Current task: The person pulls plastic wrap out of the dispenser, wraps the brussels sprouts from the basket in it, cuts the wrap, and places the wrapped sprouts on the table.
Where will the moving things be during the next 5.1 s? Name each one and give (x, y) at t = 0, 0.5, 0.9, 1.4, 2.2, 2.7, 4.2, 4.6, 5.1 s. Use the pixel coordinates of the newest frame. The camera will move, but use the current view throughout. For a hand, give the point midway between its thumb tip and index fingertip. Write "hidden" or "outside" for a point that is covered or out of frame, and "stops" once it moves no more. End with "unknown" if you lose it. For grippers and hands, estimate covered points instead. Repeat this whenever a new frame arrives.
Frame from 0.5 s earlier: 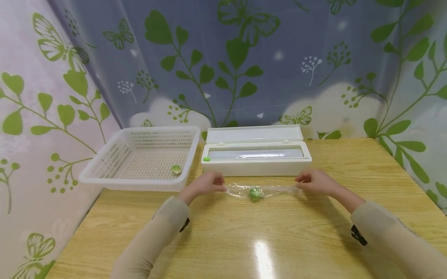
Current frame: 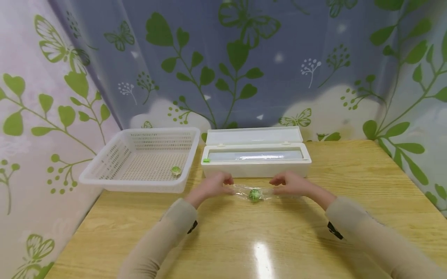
brussels sprout in plastic wrap: (255, 195) (254, 194) (255, 193) (264, 180) (261, 190) (258, 196) (259, 192) (262, 193) (263, 195)
left hand: (234, 186) (233, 186) (230, 180) (237, 185) (255, 189) (253, 193) (255, 193) (258, 190) (259, 192)
right hand: (269, 184) (255, 190) (257, 189) (266, 178) (264, 188) (262, 195) stops

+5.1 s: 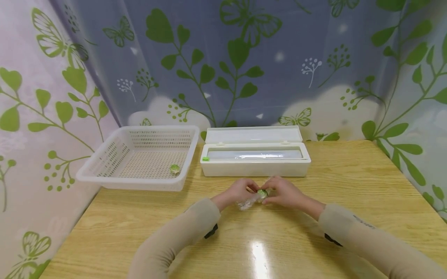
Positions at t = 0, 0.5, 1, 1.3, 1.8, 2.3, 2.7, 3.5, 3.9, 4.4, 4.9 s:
right hand: (259, 193) (260, 193) (264, 191) (263, 185) (258, 192) (259, 191) (259, 193) (257, 185) (259, 187) (257, 190) (257, 186)

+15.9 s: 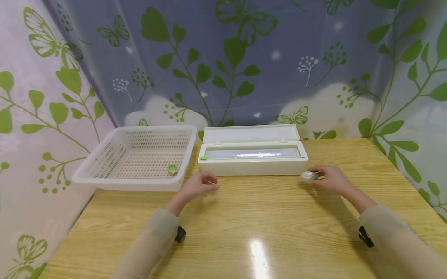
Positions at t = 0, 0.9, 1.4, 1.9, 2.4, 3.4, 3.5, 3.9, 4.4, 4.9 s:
brussels sprout in plastic wrap: (309, 176) (319, 178) (322, 177) (322, 177) (322, 177) (322, 177) (322, 177) (322, 177) hidden hidden
left hand: (219, 182) (218, 181) (222, 176) (224, 168) (225, 159) (225, 160) (225, 160) (224, 162) (224, 159) (223, 155)
right hand: (304, 175) (315, 174) (311, 169) (296, 164) (285, 161) (279, 159) (279, 159) (280, 159) (281, 156) (283, 152)

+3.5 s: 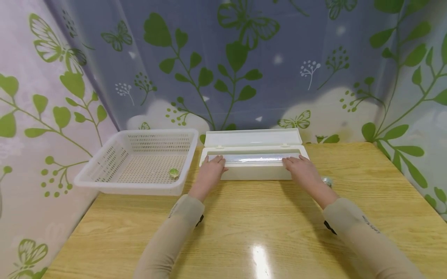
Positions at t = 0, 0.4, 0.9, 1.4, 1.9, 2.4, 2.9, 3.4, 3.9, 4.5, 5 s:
white inner cutter lid of the wrap dispenser: (254, 157) (254, 157) (254, 155) (253, 149) stops
left hand: (226, 164) (226, 166) (226, 163) (224, 158) (222, 156) (221, 157) (222, 158) (220, 160) (219, 159) (219, 155) (218, 152)
right hand: (281, 163) (282, 164) (283, 160) (286, 156) (284, 154) (286, 157) (284, 157) (285, 159) (286, 157) (287, 154) (289, 151)

